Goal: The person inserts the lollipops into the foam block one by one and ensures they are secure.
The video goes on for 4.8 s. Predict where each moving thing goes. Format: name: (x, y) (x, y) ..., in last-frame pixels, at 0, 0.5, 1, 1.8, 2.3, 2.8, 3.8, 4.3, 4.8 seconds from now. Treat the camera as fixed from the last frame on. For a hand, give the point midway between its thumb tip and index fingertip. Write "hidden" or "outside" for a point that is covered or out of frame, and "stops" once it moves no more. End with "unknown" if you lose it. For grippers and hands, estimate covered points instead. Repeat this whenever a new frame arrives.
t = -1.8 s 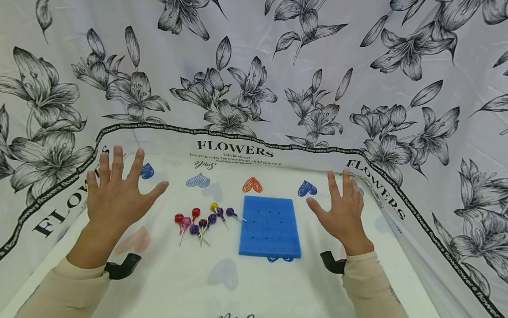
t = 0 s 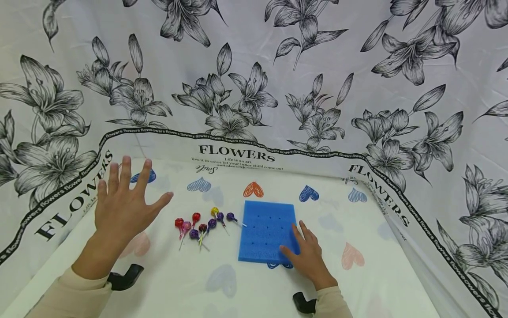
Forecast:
red lollipop: (179, 223) (179, 223) (179, 223) (179, 223) (179, 223) (179, 223) (177, 218) (170, 207) (183, 198)
left hand: (151, 178) (159, 184) (164, 187) (161, 195) (165, 204) (168, 214) (171, 218) (166, 208) (177, 197)

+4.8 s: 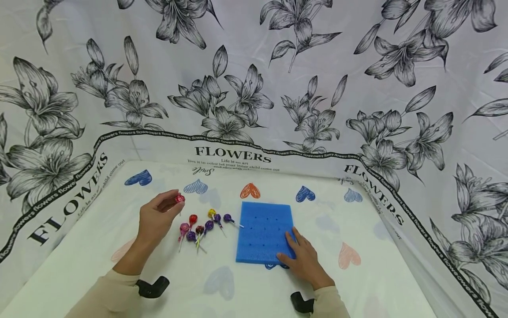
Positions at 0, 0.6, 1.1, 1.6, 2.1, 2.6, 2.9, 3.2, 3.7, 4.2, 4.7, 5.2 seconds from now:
red lollipop: (180, 200) (208, 191) (237, 189) (259, 192) (271, 200) (276, 207) (276, 208) (277, 209) (278, 212) stops
left hand: (174, 199) (203, 193) (232, 191) (255, 193) (267, 201) (272, 207) (273, 209) (275, 210) (274, 214) (273, 211) (267, 198) (241, 184)

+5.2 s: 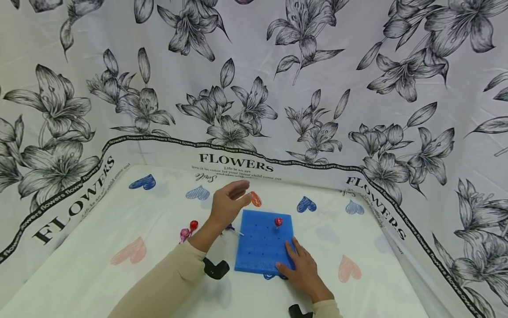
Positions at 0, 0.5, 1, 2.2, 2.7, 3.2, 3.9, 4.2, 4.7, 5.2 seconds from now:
pink and red lollipop: (185, 233) (185, 233) (185, 233) (185, 233) (186, 233) (179, 228) (186, 212) (196, 206) (222, 200) (248, 200)
left hand: (244, 190) (210, 187) (186, 201) (177, 227) (179, 230) (173, 224) (179, 209) (190, 204) (216, 200) (243, 200)

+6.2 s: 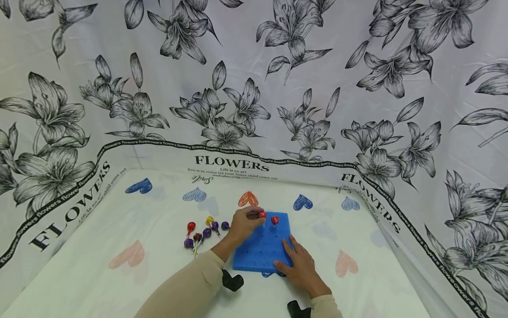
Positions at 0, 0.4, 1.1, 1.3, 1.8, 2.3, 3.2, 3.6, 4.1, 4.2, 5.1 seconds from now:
left hand: (259, 216) (261, 216) (261, 221) (261, 221) (258, 214) (243, 200) (208, 195) (194, 204) (187, 212) (187, 213) (180, 222)

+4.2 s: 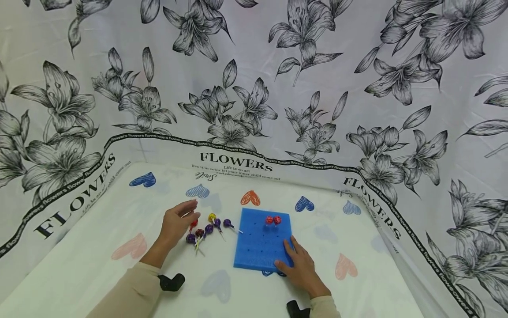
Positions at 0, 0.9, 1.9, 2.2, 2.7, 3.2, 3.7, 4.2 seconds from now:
red lollipop: (194, 223) (188, 220) (186, 212) (186, 204) (195, 201) (209, 197) (224, 194) (238, 195)
left hand: (191, 209) (184, 218) (179, 210) (181, 204) (191, 201) (205, 197) (221, 195) (234, 196)

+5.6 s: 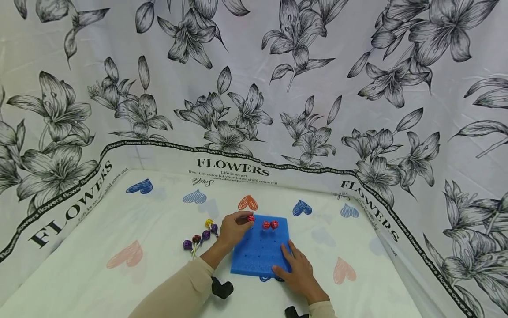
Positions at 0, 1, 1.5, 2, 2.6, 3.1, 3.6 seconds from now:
left hand: (248, 218) (248, 223) (239, 213) (209, 201) (178, 217) (176, 229) (181, 235)

